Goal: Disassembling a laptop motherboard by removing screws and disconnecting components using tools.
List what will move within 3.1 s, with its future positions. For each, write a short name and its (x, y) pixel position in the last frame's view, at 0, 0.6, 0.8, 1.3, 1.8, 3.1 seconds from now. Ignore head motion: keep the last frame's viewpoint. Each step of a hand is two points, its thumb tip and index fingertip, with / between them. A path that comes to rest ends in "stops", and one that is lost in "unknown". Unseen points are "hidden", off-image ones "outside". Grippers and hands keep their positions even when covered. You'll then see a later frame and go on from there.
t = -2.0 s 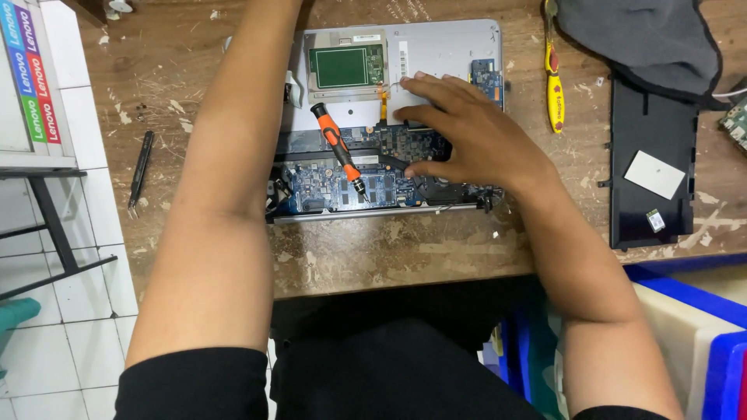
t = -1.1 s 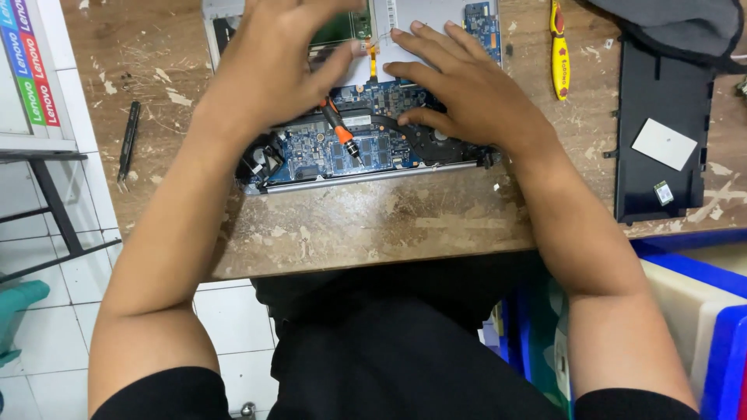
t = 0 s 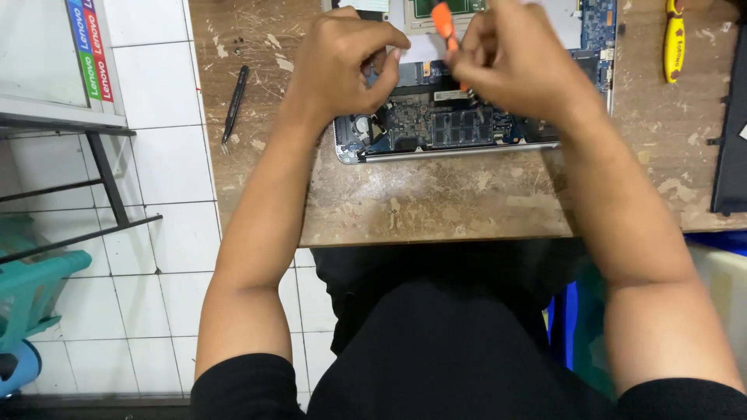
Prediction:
orange and black screwdriver: (451, 44) (511, 27) (512, 29) (501, 28) outside (506, 33)
left hand: (395, 50)/(408, 54) (439, 109)/(455, 76) (442, 110)/(453, 77) (452, 109)/(470, 58) (457, 108)/(464, 64) (453, 107)/(452, 71)
right hand: (454, 68)/(438, 3) (521, 14)/(517, 18) (506, 35)/(518, 18) (494, 47)/outside (528, 28)/outside (491, 58)/outside

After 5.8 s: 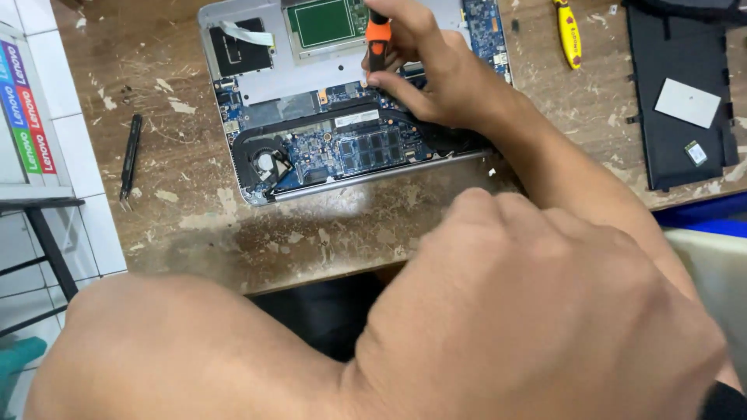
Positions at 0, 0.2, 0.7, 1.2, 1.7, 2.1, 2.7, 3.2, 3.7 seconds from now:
orange and black screwdriver: (377, 47) (368, 47) (357, 54) (301, 43) (259, 30) (274, 46) (220, 44) (222, 54) (251, 58)
right hand: (373, 82)/(372, 6) (371, 78)/(378, 11) (374, 83)/(367, 13) (377, 89)/(387, 14) (376, 77)/(390, 2) (376, 76)/(373, 17) (386, 76)/(426, 9) (381, 71)/(407, 12) (382, 88)/(396, 17)

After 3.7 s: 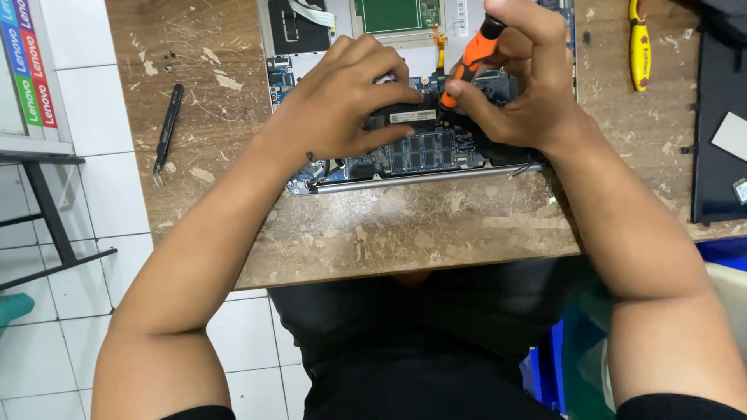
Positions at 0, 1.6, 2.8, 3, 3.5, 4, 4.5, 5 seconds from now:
orange and black screwdriver: (472, 61) (618, 45) (599, 68) stops
yellow toothbrush: (638, 40) hidden hidden (497, 90) (493, 94) (499, 79) (479, 88) (475, 90)
left hand: (412, 134)/(416, 99) (416, 124)/(419, 101) (413, 106)/(420, 68) (412, 107)/(418, 75) (416, 121)/(427, 91) (413, 121)/(427, 92) (402, 108)/(424, 68) (378, 80)/(410, 64)
right hand: (453, 86)/(496, 13) (591, 25)/(615, 13) unknown

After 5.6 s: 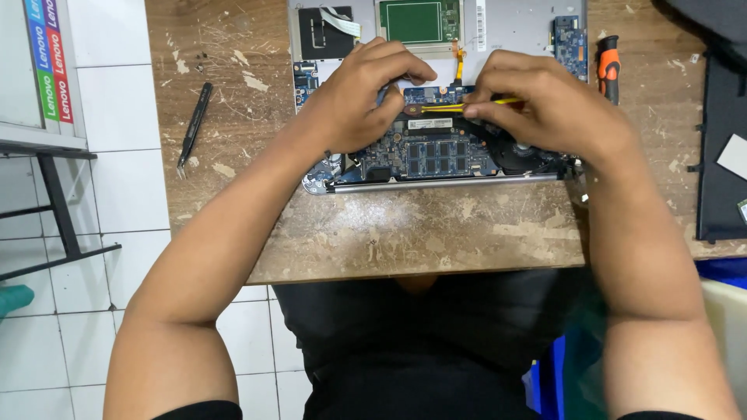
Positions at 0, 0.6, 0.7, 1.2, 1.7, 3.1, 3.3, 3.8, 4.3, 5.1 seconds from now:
yellow toothbrush: (476, 105) (469, 105) (480, 102) (469, 106) (473, 102) (503, 93) (496, 96) (510, 92) (486, 95) (472, 102)
left hand: (397, 88)/(428, 78) (396, 90)/(426, 80) (398, 89)/(427, 78) (399, 91)/(428, 78) (399, 92)/(429, 80) (397, 92)/(428, 82) (398, 89)/(430, 83) (403, 91)/(430, 85) (405, 91)/(429, 86) (427, 92)/(431, 88)
right hand: (470, 116)/(476, 108) (463, 109)/(467, 106) (466, 117)/(472, 110) (461, 116)/(469, 109) (463, 115)/(470, 110) (491, 103)/(498, 97) (487, 102)/(494, 95) (497, 103)/(501, 93) (475, 107)/(481, 98) (456, 113)/(463, 104)

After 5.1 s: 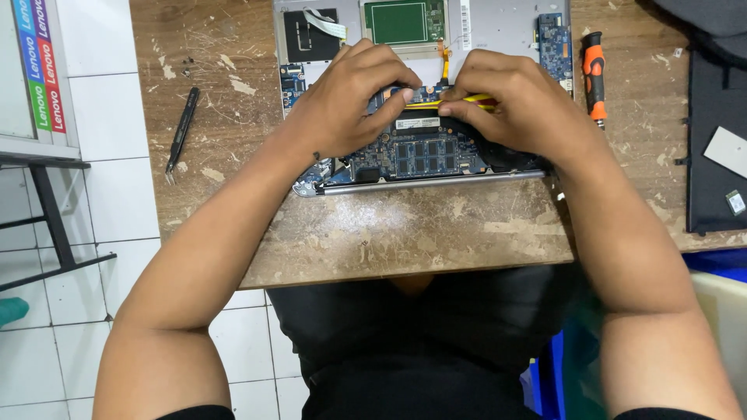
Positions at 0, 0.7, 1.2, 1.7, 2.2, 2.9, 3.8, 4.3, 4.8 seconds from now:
yellow toothbrush: (458, 103) (461, 101) (479, 98) (487, 96) (497, 96) (494, 98) (490, 109) (459, 116) (456, 114)
right hand: (442, 114)/(449, 105) (448, 111)/(456, 103) (466, 106)/(474, 100) (476, 105)/(480, 99) (488, 104)/(494, 99) (488, 104)/(495, 101) (485, 120)/(487, 112) (454, 127)/(462, 118) (448, 124)/(455, 115)

